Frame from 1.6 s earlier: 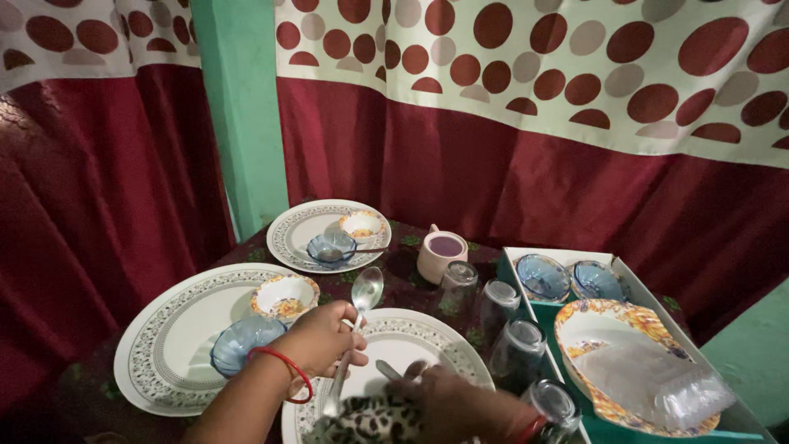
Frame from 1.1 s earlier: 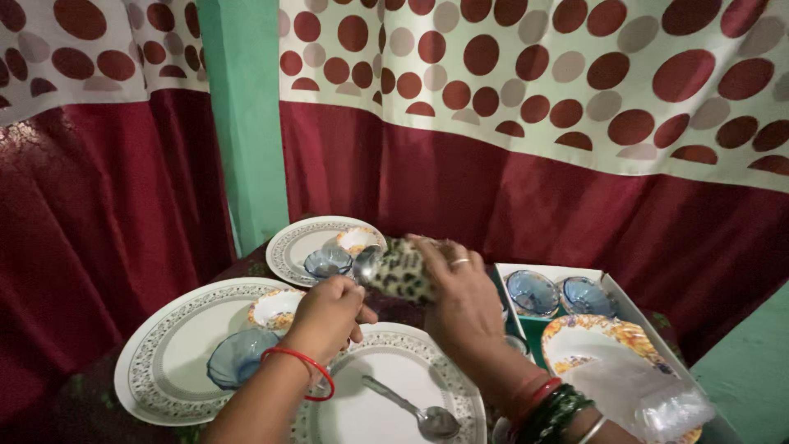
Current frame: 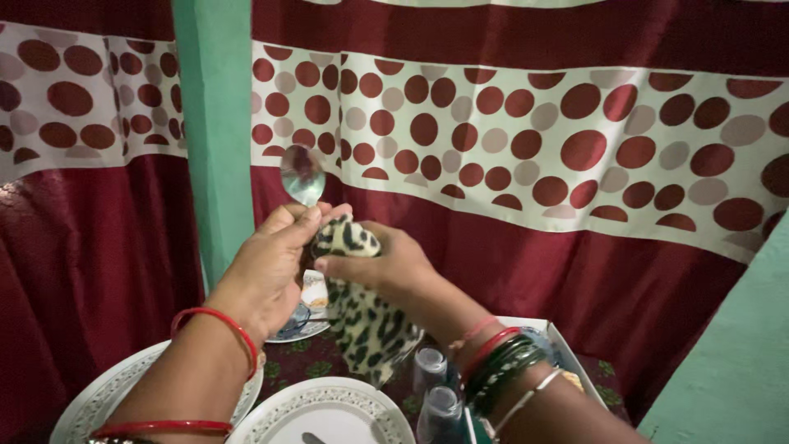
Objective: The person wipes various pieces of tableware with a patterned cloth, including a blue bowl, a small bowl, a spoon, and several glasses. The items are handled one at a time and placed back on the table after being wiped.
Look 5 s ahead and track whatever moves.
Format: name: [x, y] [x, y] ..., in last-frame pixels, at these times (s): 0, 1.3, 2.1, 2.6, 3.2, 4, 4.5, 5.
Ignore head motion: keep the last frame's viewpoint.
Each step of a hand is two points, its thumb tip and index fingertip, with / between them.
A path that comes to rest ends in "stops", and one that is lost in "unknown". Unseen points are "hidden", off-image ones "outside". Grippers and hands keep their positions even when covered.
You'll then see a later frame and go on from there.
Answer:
leopard-print cloth: [361, 302] [388, 289] [338, 335] [362, 333] [338, 354] outside stops
steel spoon: [304, 216] [366, 261] [316, 240] [283, 272] [252, 320] [205, 408] [204, 411] [203, 417]
blue glass bowl: [186, 414] [186, 414] [186, 414] [186, 414] [186, 414] [192, 415] [186, 425] [179, 435]
left hand: [309, 207]/[322, 212] [351, 280]/[359, 298] [313, 242]/[321, 242] [279, 264]/[294, 272] [250, 330]/[257, 340] [167, 421]/[173, 432] outside outside
right hand: [322, 260]/[331, 244] [365, 247]/[380, 251] [305, 298]/[307, 284] [339, 294]/[342, 291] [324, 304]/[338, 300] [237, 426]/[234, 422] [257, 416]/[255, 415] [264, 416]/[263, 417]

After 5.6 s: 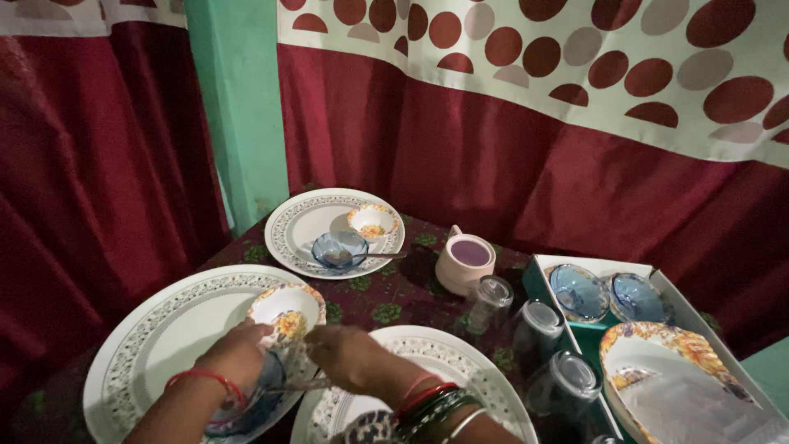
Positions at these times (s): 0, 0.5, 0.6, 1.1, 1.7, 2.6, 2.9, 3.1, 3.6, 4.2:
leopard-print cloth: [367, 430] [367, 430] [367, 430] outside [555, 363] [634, 335] [652, 337] [654, 334] [663, 349] outside
steel spoon: [281, 390] [288, 408] stops
left hand: [256, 347]/[269, 334] [289, 332]/[290, 312] [311, 330]/[313, 306] [377, 353]/[367, 323] [456, 320]/[440, 281] [527, 372]/[494, 354] [538, 366]/[501, 336] [544, 382]/[511, 331] [527, 331]/[514, 303] [499, 328]/[465, 350]
right hand: [305, 359]/[306, 352] [372, 328]/[363, 315] [396, 324]/[388, 313] outside/[418, 426] [505, 305]/[479, 281] [576, 314]/[554, 266] [603, 319]/[579, 274] [609, 313]/[589, 269] [622, 332]/[602, 288] outside/[467, 405]

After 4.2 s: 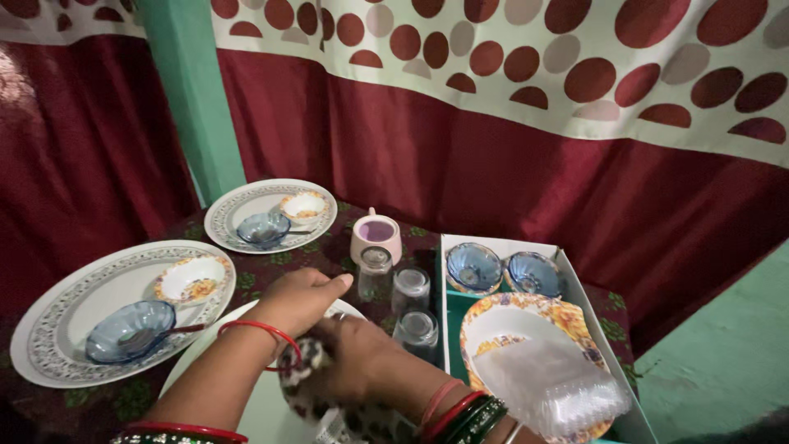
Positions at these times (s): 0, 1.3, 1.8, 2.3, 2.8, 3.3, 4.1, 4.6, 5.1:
leopard-print cloth: [323, 382] [321, 393] [321, 393] [284, 376] [243, 270] [93, 190] [212, 289] [115, 266] [134, 259]
clear drinking glass: [415, 337] [405, 327] [307, 241] [189, 279] [171, 246] [120, 222] [110, 230] [102, 249] [118, 252]
left hand: [349, 276]/[332, 297] [356, 292]/[340, 290] [288, 228]/[309, 241] [208, 242]/[193, 233] [203, 197]/[181, 203] [139, 162]/[198, 175] [160, 170]/[121, 162] [149, 149]/[189, 172] [136, 157]/[175, 163]
right hand: [307, 385]/[304, 334] [398, 336]/[396, 305] [299, 274]/[342, 225] [293, 409]/[277, 353] [248, 246]/[273, 216] [131, 190]/[184, 143] [236, 218]/[237, 216] [206, 188]/[243, 171] [205, 193]/[246, 172]

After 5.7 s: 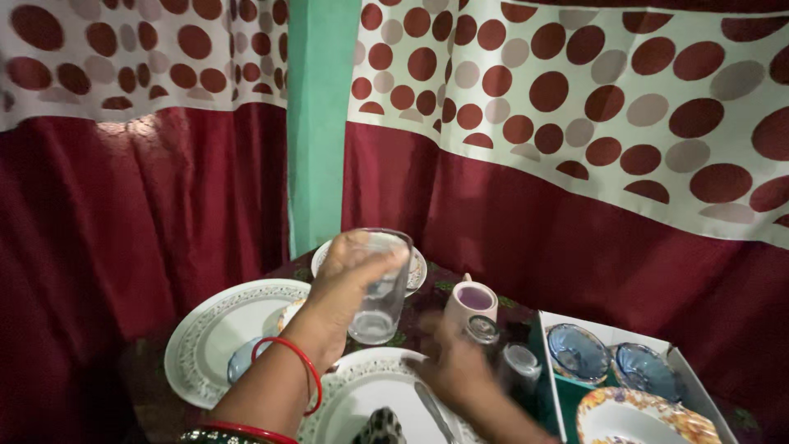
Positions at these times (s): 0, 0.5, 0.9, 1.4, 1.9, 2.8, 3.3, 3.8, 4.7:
clear drinking glass: [378, 286] [408, 254] [438, 258] [426, 289] stops
clear drinking glass: [478, 335] [478, 335] [478, 335] [478, 335] [478, 335] [478, 335] [480, 344] [468, 315] [389, 294]
left hand: [400, 253]/[378, 239] [409, 251]/[412, 242] [415, 301]/[410, 301] [405, 306]/[405, 311] [402, 293]/[407, 299] [465, 332]/[470, 333] [435, 338]/[435, 327] [413, 323]/[404, 334] [386, 242]/[394, 263]
right hand: [407, 368]/[424, 325] [428, 279]/[440, 268] [447, 283]/[467, 280] [442, 310]/[447, 307] [447, 307]/[456, 309] [547, 388]/[553, 383] [476, 368]/[474, 312] [485, 333]/[485, 298] [411, 401]/[411, 382]

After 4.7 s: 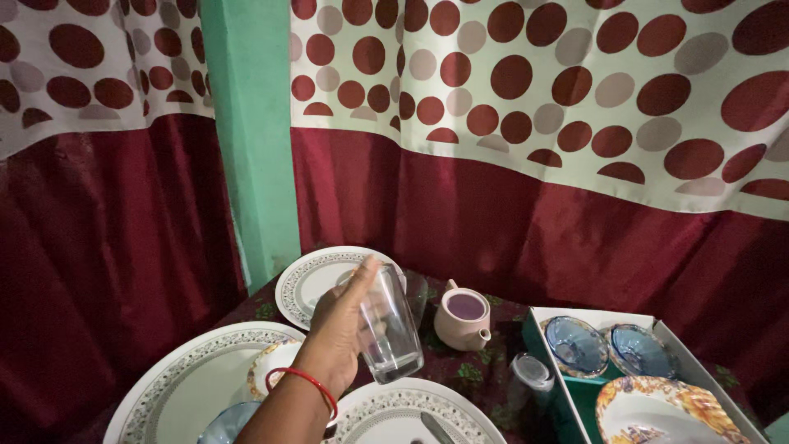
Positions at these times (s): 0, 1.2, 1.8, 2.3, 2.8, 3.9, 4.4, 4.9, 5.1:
leopard-print cloth: hidden [431, 369] [428, 365] [444, 351] [440, 253] [428, 427] [423, 427] [443, 437] [460, 441]
clear drinking glass: [383, 323] [391, 325] [397, 309] [369, 267] [413, 299] [366, 321] [329, 326] [347, 319] [355, 322]
left hand: [368, 262]/[376, 279] [383, 252]/[392, 279] [347, 256]/[373, 272] [350, 214]/[342, 236] [370, 225]/[408, 244] [361, 252]/[370, 275] [320, 275]/[309, 278] [347, 272]/[330, 271] [358, 275]/[337, 275]
right hand: [419, 424]/[414, 402] [430, 273]/[409, 285] [477, 317]/[446, 321] [467, 283]/[477, 291] [425, 218]/[436, 213] [390, 375]/[391, 355] [363, 438]/[365, 387] [392, 438]/[374, 396] [401, 437]/[388, 398]

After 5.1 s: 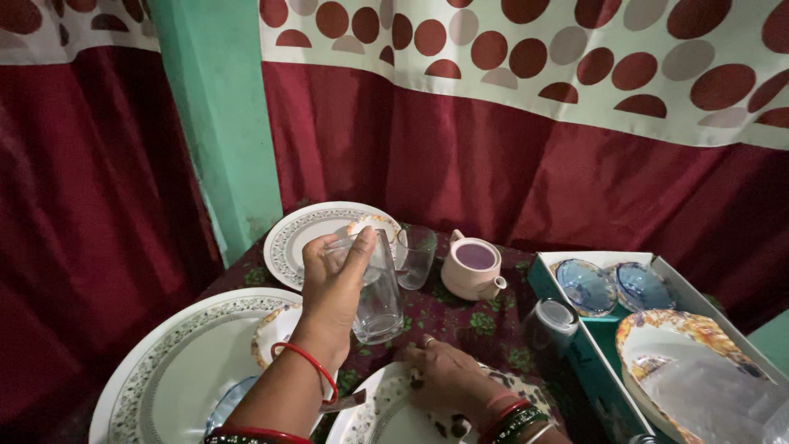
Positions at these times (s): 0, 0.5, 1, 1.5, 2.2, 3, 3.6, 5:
leopard-print cloth: [483, 397] [469, 387] [413, 266] [432, 278] [447, 277] [462, 429] [468, 403] [480, 402]
clear drinking glass: [369, 287] [374, 289] [400, 309] [414, 312] [416, 325] [427, 301] [369, 313] [363, 324]
left hand: [368, 235]/[338, 236] [373, 237]/[345, 238] [386, 232]/[407, 245] [383, 235]/[412, 248] [373, 231]/[408, 246] [453, 252]/[380, 216] [407, 308]/[340, 269] [444, 309]/[421, 263]
right hand: [415, 397]/[397, 359] [436, 351]/[438, 326] [407, 245]/[416, 216] [435, 271]/[440, 226] [429, 273]/[443, 226] [461, 298]/[415, 335] [412, 410]/[415, 377] [418, 410]/[413, 373]

